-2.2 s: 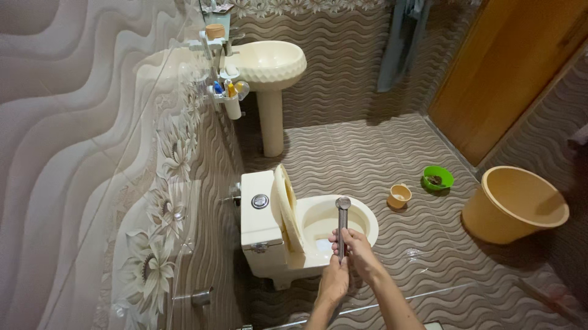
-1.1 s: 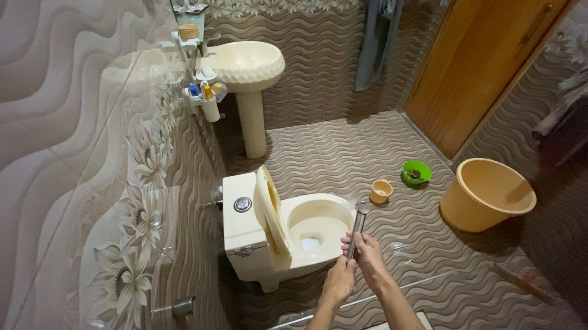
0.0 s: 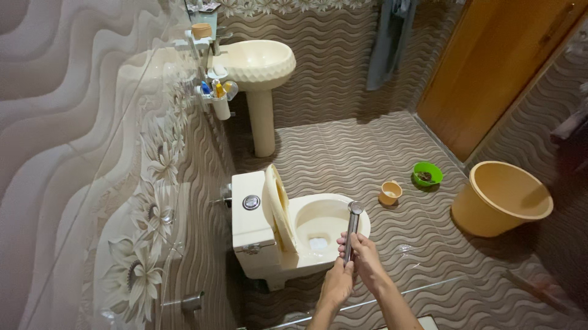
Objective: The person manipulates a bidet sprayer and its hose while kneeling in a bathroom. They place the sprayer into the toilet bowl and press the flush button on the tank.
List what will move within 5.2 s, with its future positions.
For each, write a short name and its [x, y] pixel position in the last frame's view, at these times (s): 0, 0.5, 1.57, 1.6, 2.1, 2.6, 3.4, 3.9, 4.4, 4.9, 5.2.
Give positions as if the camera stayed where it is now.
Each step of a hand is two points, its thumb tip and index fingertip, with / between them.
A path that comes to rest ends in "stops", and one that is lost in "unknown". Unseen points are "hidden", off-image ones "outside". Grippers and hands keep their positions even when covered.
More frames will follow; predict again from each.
chrome bidet sprayer with hose: [352, 231] [362, 234] [371, 253] [370, 253] [359, 256] [350, 258] [350, 266] [339, 268] [333, 266] [329, 264] [328, 257]
left hand: [351, 262]/[349, 265] [359, 266]/[356, 267] [369, 285]/[368, 285] [369, 286]/[367, 287] [363, 287]/[362, 294] [354, 289]/[355, 302] [356, 300]/[358, 309] [343, 305]/[344, 307] [337, 304]/[337, 309] [334, 300]/[331, 307] [332, 294]/[328, 298]
right hand: [352, 233]/[342, 235] [362, 236]/[353, 238] [371, 254]/[360, 259] [371, 254]/[360, 259] [361, 256]/[349, 263] [351, 258]/[341, 265] [352, 267]/[341, 274] [342, 270]/[330, 275] [334, 268]/[323, 273] [332, 266]/[321, 271] [330, 259]/[319, 263]

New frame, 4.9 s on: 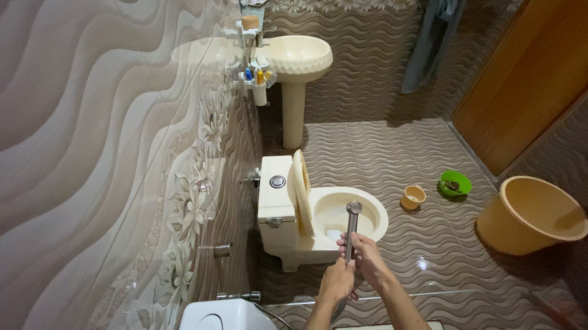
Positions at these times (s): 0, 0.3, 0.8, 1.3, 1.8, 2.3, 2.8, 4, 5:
chrome bidet sprayer with hose: [351, 231] [351, 226] [348, 217] [355, 216] [368, 219] [375, 221] [388, 224] [407, 241] [409, 236]
left hand: [353, 259]/[349, 267] [352, 254]/[347, 260] [349, 244]/[343, 248] [355, 243]/[349, 246] [368, 245]/[364, 252] [375, 248]/[371, 254] [386, 251]/[381, 257] [403, 269]/[398, 271] [404, 264]/[398, 269]
right hand: [353, 233]/[342, 238] [352, 228]/[341, 231] [350, 218]/[338, 222] [355, 217]/[345, 220] [370, 221]/[359, 224] [376, 223]/[365, 225] [388, 226]/[376, 228] [406, 242]/[395, 245] [409, 238]/[397, 238]

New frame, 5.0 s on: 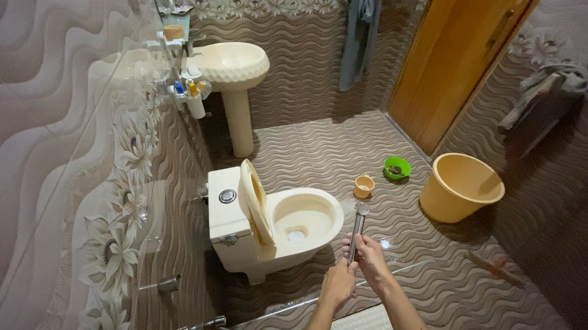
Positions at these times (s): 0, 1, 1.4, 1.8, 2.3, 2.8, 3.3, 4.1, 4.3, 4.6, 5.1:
chrome bidet sprayer with hose: [357, 233] [333, 214] [321, 211] [311, 211] [300, 213] [297, 213] [299, 215] [327, 228] [331, 230] [332, 230] [337, 228]
left hand: [355, 262]/[351, 267] [333, 240]/[329, 241] [322, 237]/[318, 238] [312, 238]/[308, 240] [303, 242]/[297, 243] [300, 242]/[296, 244] [304, 243]/[299, 246] [327, 257]/[320, 258] [330, 261]/[323, 263] [332, 261]/[324, 262] [335, 258]/[328, 259]
right hand: [357, 234]/[347, 236] [333, 215]/[325, 218] [322, 213]/[314, 217] [313, 213]/[304, 217] [301, 216]/[292, 219] [299, 215]/[290, 220] [300, 217]/[291, 220] [327, 229]/[318, 233] [329, 233]/[321, 236] [331, 232]/[323, 236] [335, 230]/[326, 233]

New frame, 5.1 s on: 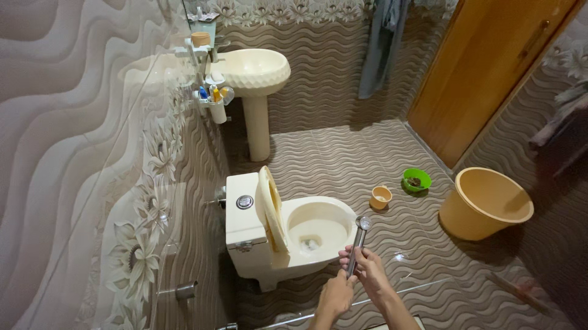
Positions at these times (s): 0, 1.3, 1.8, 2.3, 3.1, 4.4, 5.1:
chrome bidet sprayer with hose: [357, 245] [383, 256] [384, 265] [384, 277] [368, 304] [327, 323] [315, 307]
left hand: [355, 276]/[347, 276] [376, 288]/[368, 288] [378, 299]/[371, 300] [379, 316]/[374, 313] outside outside outside
right hand: [356, 247]/[346, 248] [381, 259]/[371, 259] [383, 268]/[373, 267] [382, 281]/[372, 280] [367, 305]/[357, 306] [327, 329]/[317, 328] [315, 313]/[305, 314]

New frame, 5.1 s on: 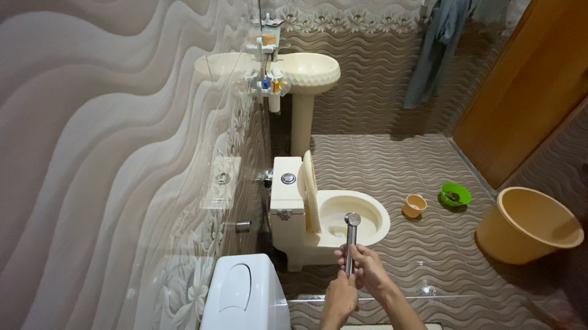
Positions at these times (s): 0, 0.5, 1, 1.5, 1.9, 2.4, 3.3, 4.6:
chrome bidet sprayer with hose: [351, 243] [347, 228] [341, 209] [337, 194] [341, 185] [341, 177] [344, 167] [351, 179]
left hand: [353, 273]/[350, 282] [350, 257]/[345, 264] [344, 236]/[340, 242] [341, 217]/[338, 224] [344, 208]/[340, 216] [345, 199]/[338, 205] [348, 188]/[344, 195] [354, 200]/[349, 204]
right hand: [351, 246]/[342, 248] [347, 230]/[338, 234] [342, 210]/[332, 213] [337, 194]/[329, 200] [342, 186]/[333, 190] [343, 176]/[334, 181] [346, 166]/[337, 171] [352, 179]/[344, 184]

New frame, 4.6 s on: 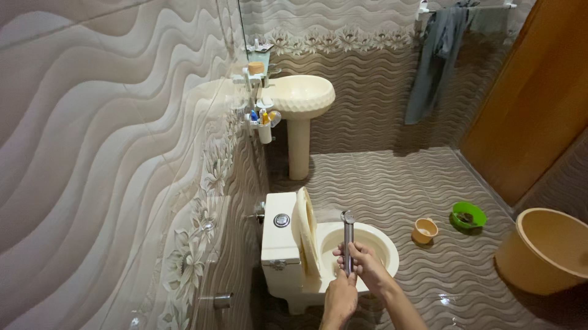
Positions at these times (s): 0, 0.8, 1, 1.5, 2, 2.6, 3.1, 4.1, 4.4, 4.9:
chrome bidet sprayer with hose: [348, 242] [362, 255] [360, 256] [358, 255] [372, 266] [380, 275] [356, 265] [340, 244] [340, 240] [338, 233]
left hand: [353, 273]/[348, 273] [368, 288]/[360, 291] [367, 289]/[360, 292] [365, 289]/[357, 293] [376, 301]/[369, 300] [386, 310]/[377, 310] [363, 297]/[357, 302] [350, 271]/[341, 280] [350, 268]/[342, 278] [346, 261]/[339, 270]
right hand: [350, 243]/[340, 247] [363, 257]/[352, 261] [362, 257]/[350, 262] [361, 259]/[348, 261] [374, 269]/[362, 272] [381, 277]/[370, 280] [357, 267]/[347, 272] [343, 245]/[332, 250] [343, 240]/[332, 246] [340, 234]/[329, 241]

